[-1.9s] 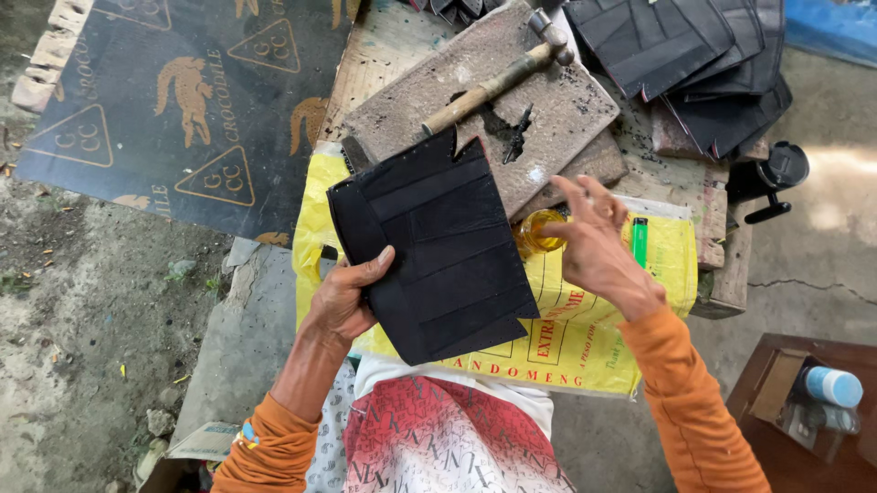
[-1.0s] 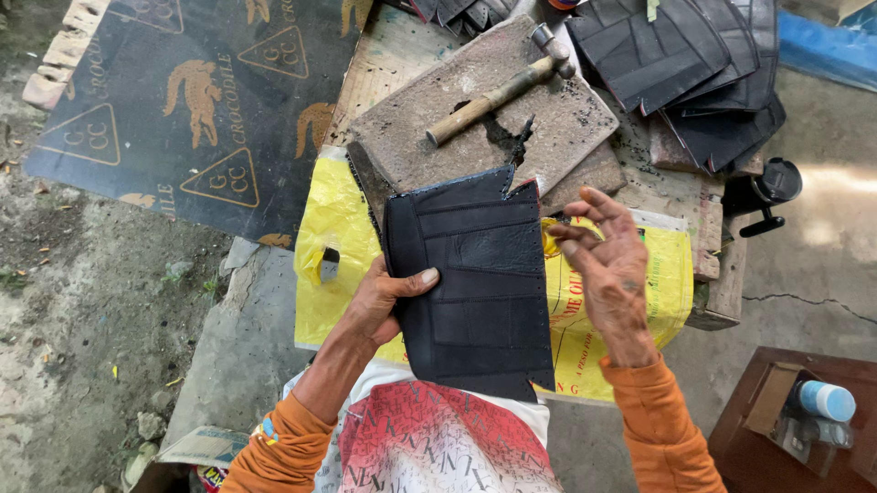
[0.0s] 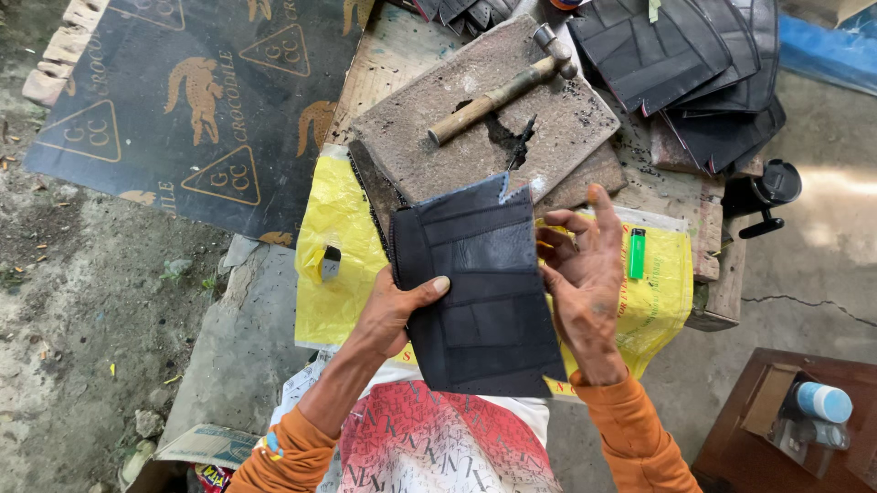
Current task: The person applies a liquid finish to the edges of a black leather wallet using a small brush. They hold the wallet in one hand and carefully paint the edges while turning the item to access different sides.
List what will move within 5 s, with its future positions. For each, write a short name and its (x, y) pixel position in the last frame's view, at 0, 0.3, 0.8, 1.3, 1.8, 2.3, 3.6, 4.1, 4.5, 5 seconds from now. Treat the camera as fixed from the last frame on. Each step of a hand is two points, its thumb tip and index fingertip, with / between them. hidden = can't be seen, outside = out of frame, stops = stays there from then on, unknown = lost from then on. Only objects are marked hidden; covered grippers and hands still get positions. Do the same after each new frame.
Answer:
black leather wallet: (476, 285) (464, 280) (470, 283) (457, 287) (467, 295) (468, 293) (445, 281) (445, 270) (455, 268) (466, 268)
left hand: (441, 283)/(433, 259) (424, 277)/(422, 248) (449, 334)/(453, 274) (444, 283)/(445, 260) (453, 287)/(447, 245) (454, 285)/(448, 242) (430, 273)/(427, 236) (428, 260)/(432, 234) (437, 257)/(443, 232) (447, 257)/(449, 234)
right hand: (530, 269)/(596, 193) (566, 266)/(580, 192) (522, 278)/(623, 193) (510, 299)/(587, 200) (548, 254)/(551, 210) (544, 265)/(539, 221) (592, 272)/(554, 245) (587, 261)/(559, 258) (581, 270)/(573, 252) (540, 263)/(517, 222)

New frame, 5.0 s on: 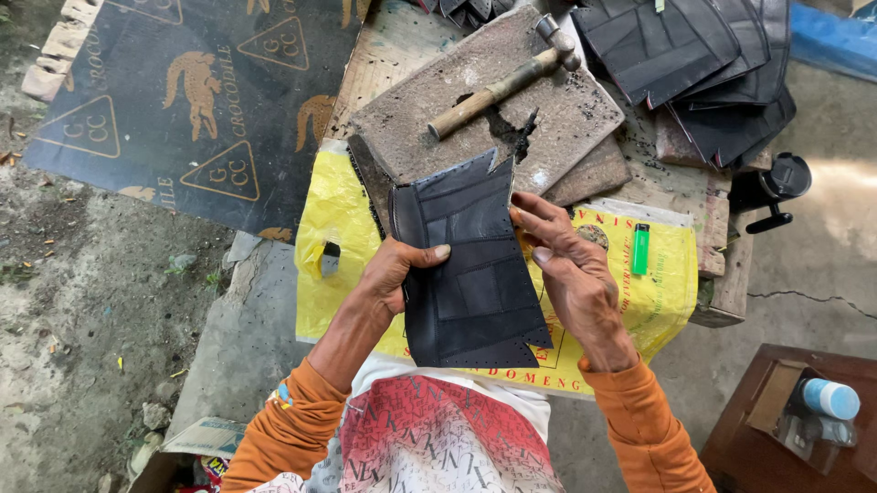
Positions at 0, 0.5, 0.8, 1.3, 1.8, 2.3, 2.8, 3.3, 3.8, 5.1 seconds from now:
black leather wallet: (466, 263) (445, 245) (447, 245) (440, 238) (442, 239) (463, 262) (468, 282) (452, 268) (455, 277) (468, 284)
left hand: (446, 252)/(449, 229) (425, 234)/(431, 220) (428, 235)/(433, 223) (416, 228)/(424, 217) (420, 228)/(428, 215) (442, 249)/(451, 237) (451, 271)/(455, 228) (434, 260)/(409, 238) (440, 271)/(425, 247) (450, 277)/(425, 252)
right hand: (540, 258)/(517, 216) (541, 291)/(517, 250) (545, 293)/(517, 249) (550, 294)/(525, 271) (553, 292)/(523, 272) (541, 285)/(514, 254) (558, 266)/(535, 221) (586, 265)/(558, 255) (579, 252)/(557, 249) (580, 242)/(550, 220)

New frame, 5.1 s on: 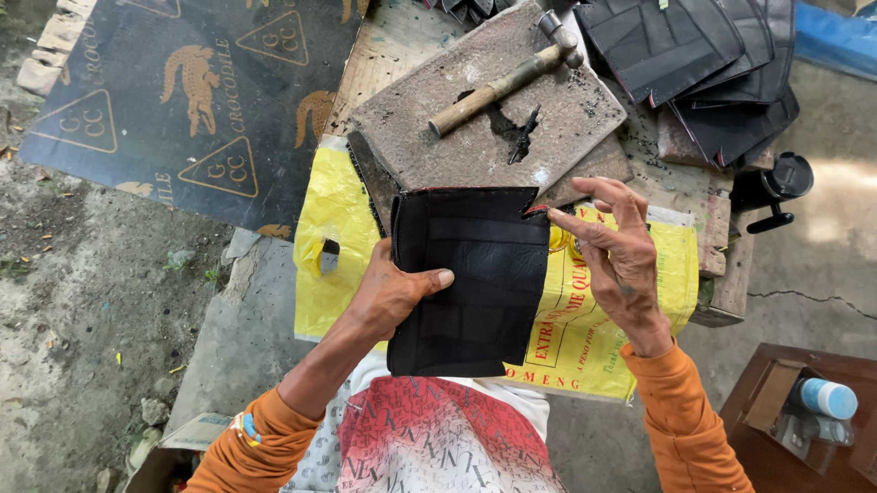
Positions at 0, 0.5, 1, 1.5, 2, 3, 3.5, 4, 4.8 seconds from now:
black leather wallet: (469, 279) (468, 277) (467, 273) (465, 271) (464, 270) (457, 250) (454, 232) (427, 219) (443, 239)
left hand: (451, 273)/(426, 247) (451, 272)/(442, 249) (449, 265)/(432, 238) (450, 265)/(445, 231) (449, 259)/(442, 219) (441, 241)/(429, 204) (398, 300)/(425, 247) (411, 268)/(406, 239) (418, 277)/(395, 243)
right hand: (582, 238)/(553, 216) (585, 238)/(551, 214) (580, 242)/(546, 239) (585, 240)/(544, 243) (591, 249)/(541, 251) (538, 282)/(576, 195) (528, 273)/(545, 197) (576, 239)/(578, 197) (587, 253)/(553, 251)

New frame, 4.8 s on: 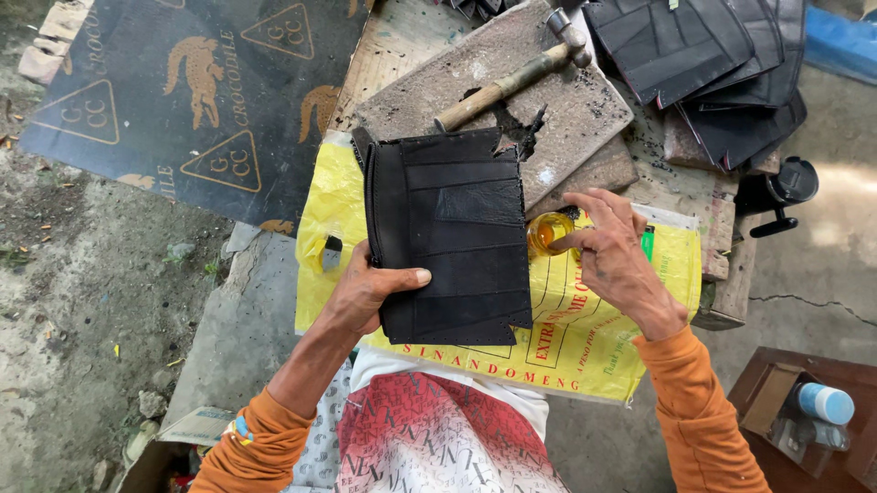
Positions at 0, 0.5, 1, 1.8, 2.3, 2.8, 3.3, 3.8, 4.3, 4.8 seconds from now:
black leather wallet: (448, 237) (458, 234) (461, 237) (460, 231) (460, 225) (458, 220) (453, 211) (445, 198) (450, 202) (451, 203)
left hand: (423, 274)/(399, 240) (428, 271)/(402, 237) (431, 273)/(406, 235) (431, 269)/(408, 232) (429, 265)/(409, 223) (429, 257)/(415, 214) (421, 246)/(397, 212) (419, 239)/(399, 205) (422, 239)/(402, 207) (427, 236)/(428, 204)
right hand: (592, 254)/(558, 251) (572, 249)/(551, 226) (578, 248)/(548, 225) (584, 249)/(545, 242) (580, 255)/(549, 249) (592, 255)/(546, 261) (590, 259)/(544, 265) (587, 272)/(579, 249) (568, 271)/(552, 245) (576, 277)/(558, 263)

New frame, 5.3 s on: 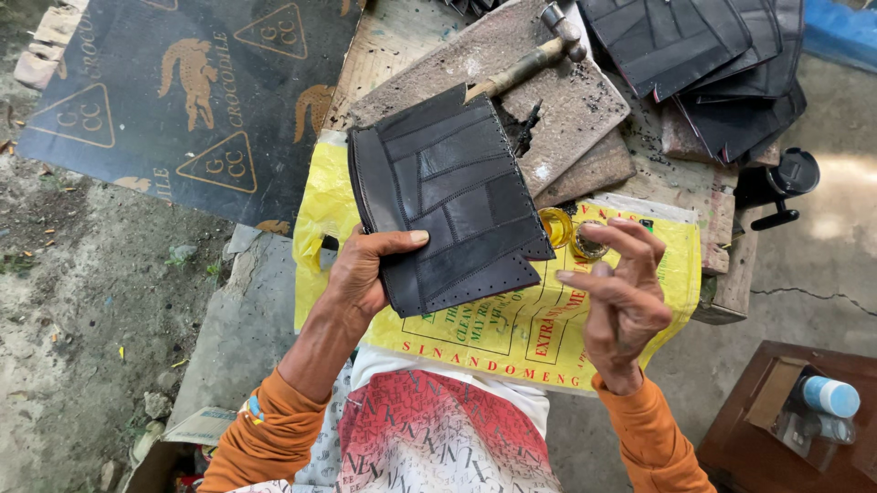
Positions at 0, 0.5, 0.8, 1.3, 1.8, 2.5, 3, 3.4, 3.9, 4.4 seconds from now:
black leather wallet: (447, 203) (442, 194) (435, 186) (445, 187) (439, 189) (440, 180) (493, 233) (453, 271) (415, 245) (414, 246)
left hand: (420, 236)/(424, 207) (416, 233)/(407, 201) (416, 232)/(391, 205) (426, 243)/(411, 210) (421, 243)/(394, 210) (461, 245)/(430, 212) (451, 329)/(453, 216) (463, 250)/(478, 225) (433, 202)/(432, 179) (429, 203)/(429, 187)
right hand: (593, 267)/(562, 271) (554, 285)/(543, 228) (556, 290)/(546, 236) (569, 289)/(549, 224) (619, 241)/(647, 167) (517, 231)/(586, 186) (577, 227)/(683, 121) (534, 260)/(594, 154) (596, 255)/(553, 231) (590, 253)/(556, 253)

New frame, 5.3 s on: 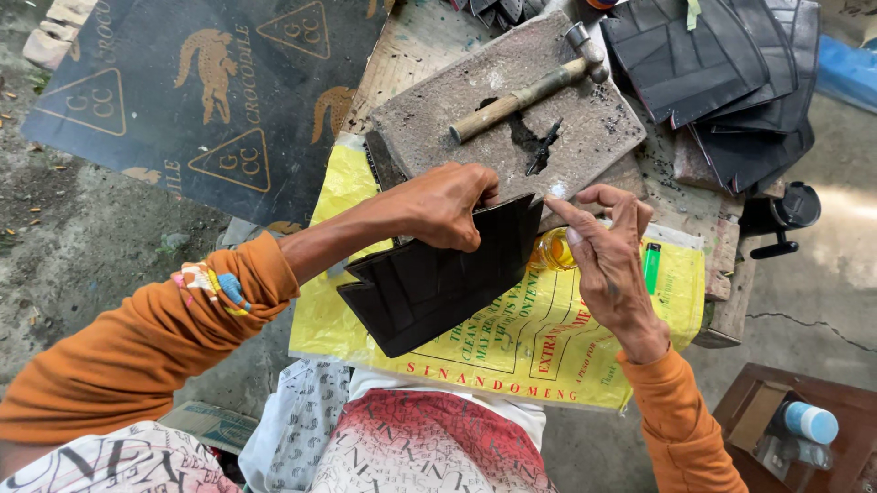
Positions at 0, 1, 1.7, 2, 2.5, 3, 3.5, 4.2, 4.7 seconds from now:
right hand: (573, 235)/(553, 200) (546, 265)/(545, 203) (539, 263)/(532, 207) (552, 262)/(540, 209) (562, 246)/(530, 210) (576, 238)/(542, 216) (534, 270)/(531, 204) (568, 249)/(551, 198) (569, 254)/(527, 214)

